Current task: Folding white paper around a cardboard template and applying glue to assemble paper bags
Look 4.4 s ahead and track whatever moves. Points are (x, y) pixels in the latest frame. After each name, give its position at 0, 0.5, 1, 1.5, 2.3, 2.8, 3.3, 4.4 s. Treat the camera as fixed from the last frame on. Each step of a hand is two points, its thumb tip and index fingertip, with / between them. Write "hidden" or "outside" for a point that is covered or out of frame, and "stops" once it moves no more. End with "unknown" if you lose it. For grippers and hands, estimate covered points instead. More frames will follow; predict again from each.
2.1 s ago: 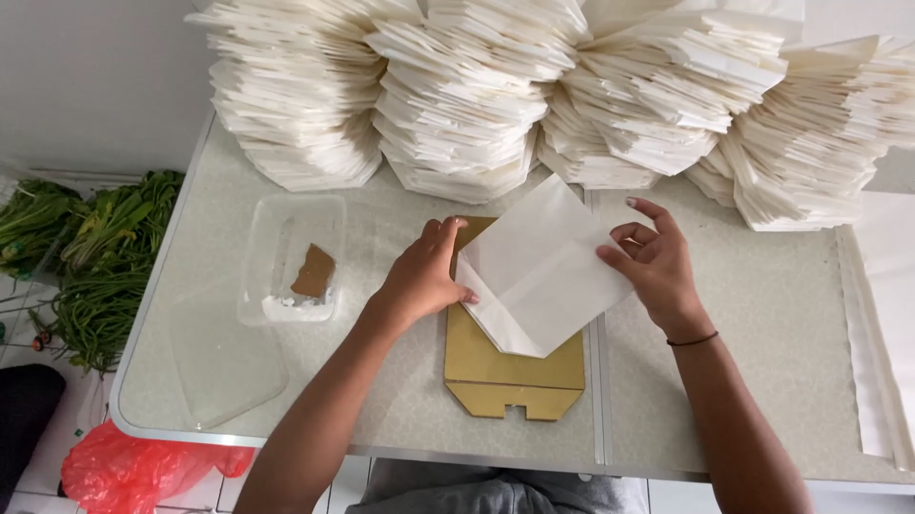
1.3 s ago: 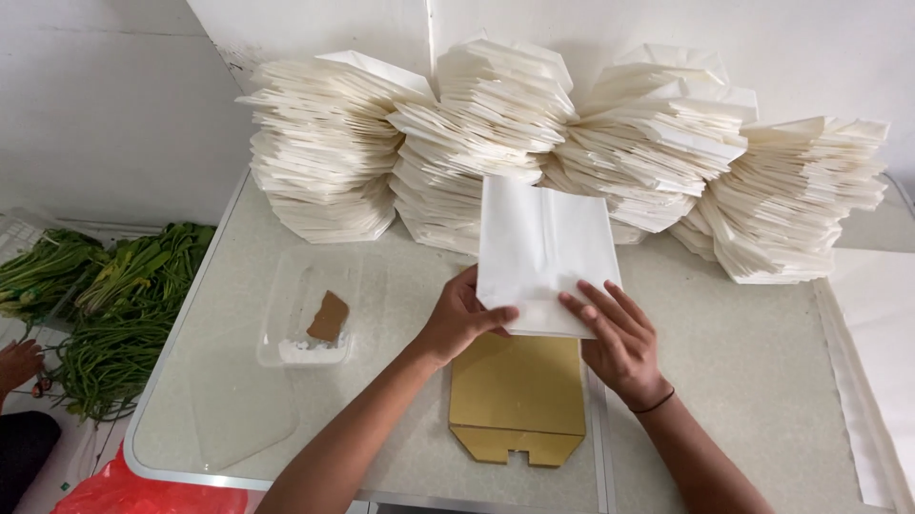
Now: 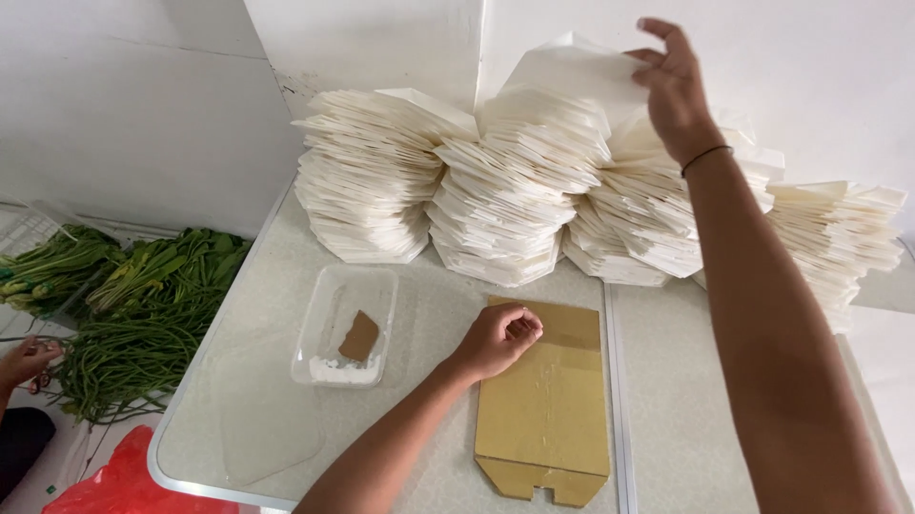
folded white paper bag: (569, 83) (541, 117) (541, 117) hidden hidden hidden hidden hidden
gold cardboard template: (543, 400) (543, 400) (543, 400) (543, 400) (543, 400) (543, 400) (543, 400) (567, 389)
white paper sheet: (886, 407) (886, 407) (886, 407) (886, 407) outside outside (827, 477) (741, 460)
left hand: (540, 331)/(541, 331) (538, 333)/(540, 333) (539, 365)/(544, 341) (563, 385)/(568, 374) (564, 391)/(572, 379) (565, 391)/(572, 377) (571, 389)/(572, 376) (587, 457)/(590, 467)
right hand: (640, 78)/(640, 23) (580, 113)/(594, 83) (666, 296)/(720, 239) (876, 483)/outside outside outside (765, 487)/(752, 417) (742, 488)/(760, 434)

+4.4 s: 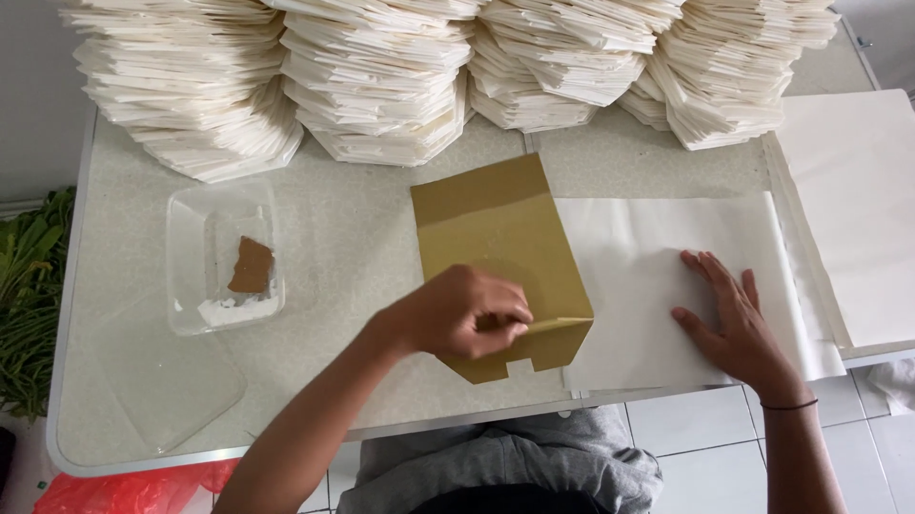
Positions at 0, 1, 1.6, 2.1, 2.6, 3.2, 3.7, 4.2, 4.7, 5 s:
gold cardboard template: (499, 264) (500, 264) (491, 266) (495, 259) (494, 268) (493, 259) (477, 264) (484, 264) stops
white paper sheet: (672, 293) (532, 302) (496, 295) (507, 286) (505, 288) (506, 288) (486, 293) stops
left hand: (518, 330)/(523, 339) (501, 322)/(513, 325) (512, 331)/(510, 322) (440, 279)/(408, 212) (440, 268)/(410, 219) (434, 253)/(413, 229) (436, 310)/(396, 225) (442, 309)/(405, 228) stops
right hand: (679, 311)/(695, 257) (583, 311)/(605, 252) (581, 291)/(591, 239) (533, 262)/(546, 182) (535, 264)/(545, 192) (539, 257)/(549, 189) (524, 263)/(528, 198) (531, 263)/(539, 193) stops

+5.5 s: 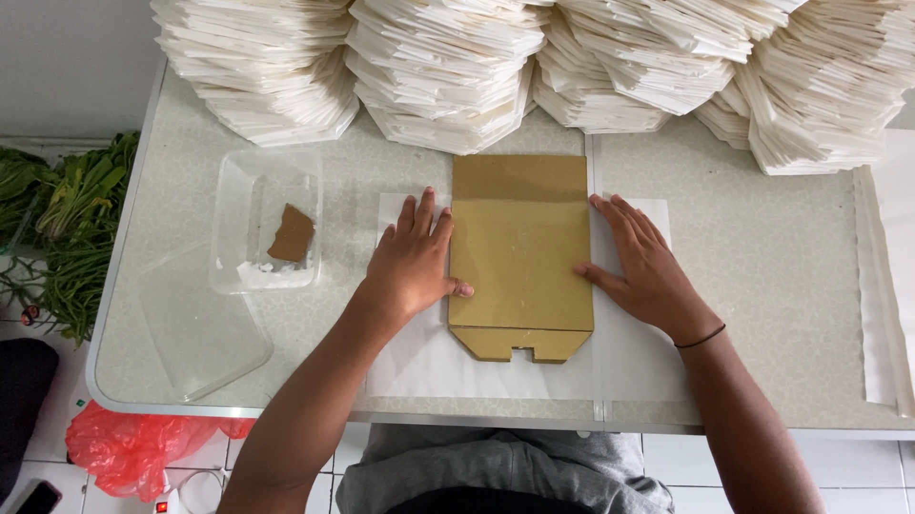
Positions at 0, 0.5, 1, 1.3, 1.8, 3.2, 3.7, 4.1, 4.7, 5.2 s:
gold cardboard template: (520, 257) (522, 260) (523, 260) (523, 260) (523, 257) (521, 256) (522, 258) (525, 258) (539, 259) (542, 258)
left hand: (473, 291)/(446, 216) (473, 296)/(447, 228) (474, 301)/(446, 231) (473, 304)/(448, 230) (471, 301)/(445, 229) (466, 300)/(443, 227) (440, 266)/(440, 228) (451, 282)/(453, 232) (465, 288)/(465, 241) (467, 285)/(463, 248)
right hand: (574, 268)/(593, 200) (580, 278)/(591, 210) (581, 275)/(592, 209) (582, 275)/(589, 210) (581, 274)/(593, 206) (593, 267)/(612, 197) (643, 239)/(663, 187) (596, 286)/(596, 225) (604, 281)/(607, 224) (606, 282)/(612, 218)

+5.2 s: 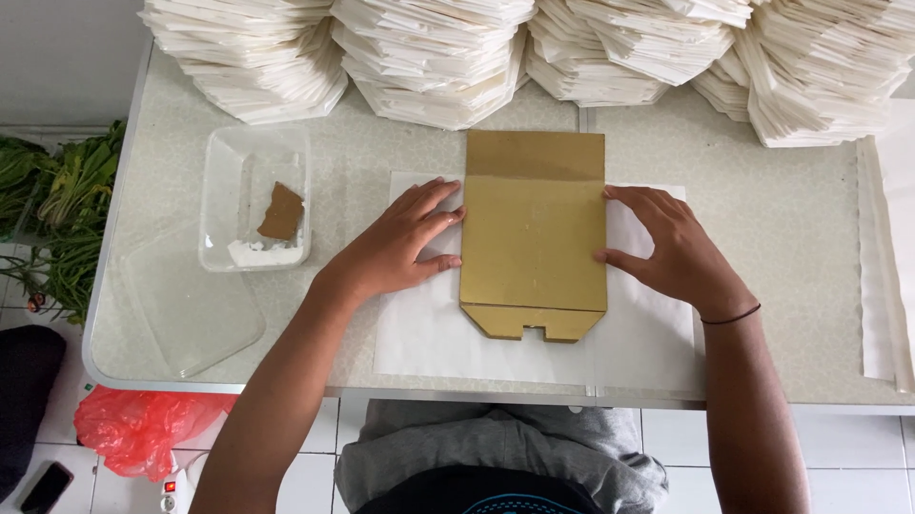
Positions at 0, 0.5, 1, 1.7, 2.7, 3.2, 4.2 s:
left hand: (459, 263)/(455, 226) (458, 262)/(458, 228) (457, 263)/(463, 226) (460, 263)/(463, 225) (461, 263)/(468, 200) (461, 263)/(462, 196) (423, 199)/(407, 168)
right hand: (599, 258)/(605, 192) (602, 257)/(609, 191) (599, 260)/(606, 194) (601, 258)/(606, 194) (669, 204)/(685, 156) (630, 242)/(637, 182) (695, 190)/(705, 171)

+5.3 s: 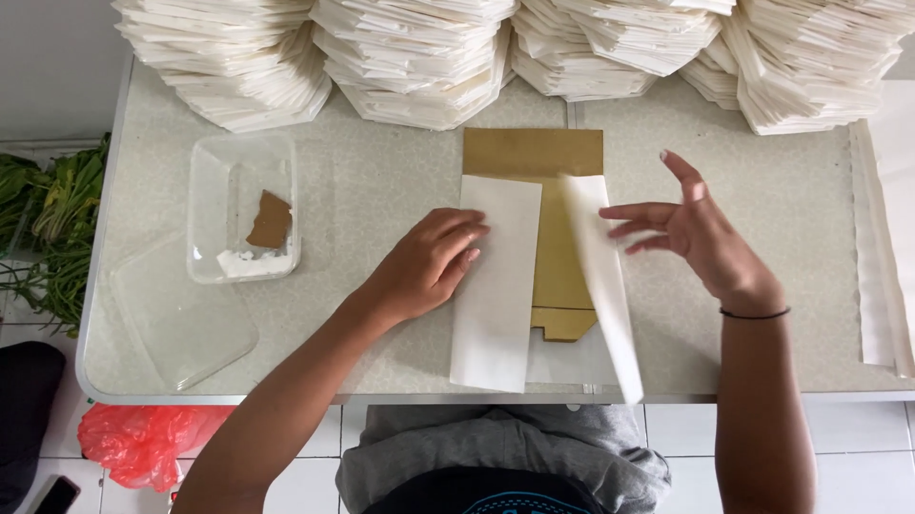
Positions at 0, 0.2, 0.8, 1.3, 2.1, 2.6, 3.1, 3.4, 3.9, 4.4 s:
left hand: (476, 252)/(488, 230) (465, 253)/(493, 239) (502, 282)/(514, 230) (508, 277)/(520, 223) (495, 284)/(504, 222) (505, 285)/(513, 221) (508, 284)/(514, 219) (516, 284)/(523, 220) (506, 294)/(531, 238) (509, 297)/(532, 246)
right hand: (697, 193)/(659, 151) (617, 221)/(630, 154) (558, 254)/(558, 186) (549, 265)/(549, 189) (561, 263)/(565, 186) (549, 285)/(550, 196) (552, 298)/(548, 203) (544, 301)/(541, 207) (531, 298)/(525, 205) (525, 313)/(522, 210)

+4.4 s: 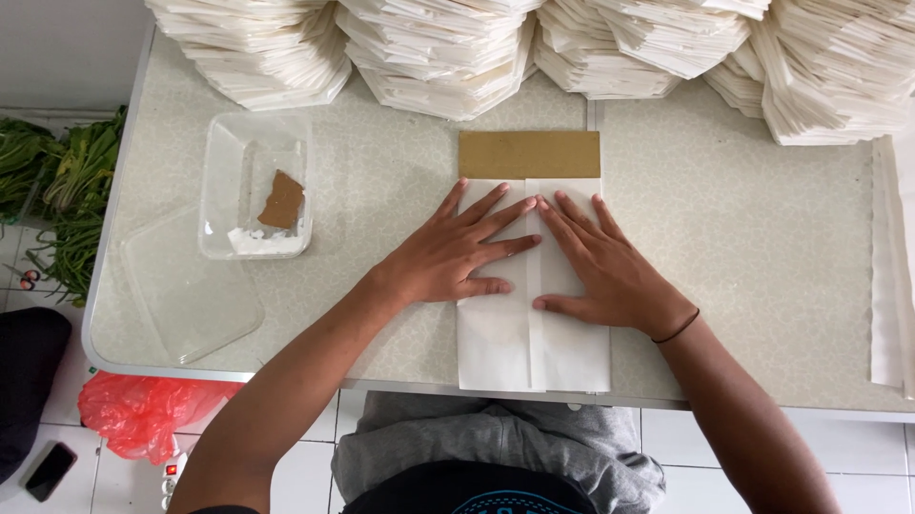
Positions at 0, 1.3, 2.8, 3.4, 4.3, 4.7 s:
left hand: (515, 292)/(541, 242) (511, 289)/(536, 242) (532, 299)/(534, 241) (531, 296)/(539, 252) (502, 304)/(511, 216) (512, 305)/(519, 216)
right hand: (531, 309)/(534, 206) (527, 282)/(551, 197) (539, 389)/(529, 389) (515, 408)/(552, 377) (555, 271)/(581, 192) (539, 293)/(555, 207)

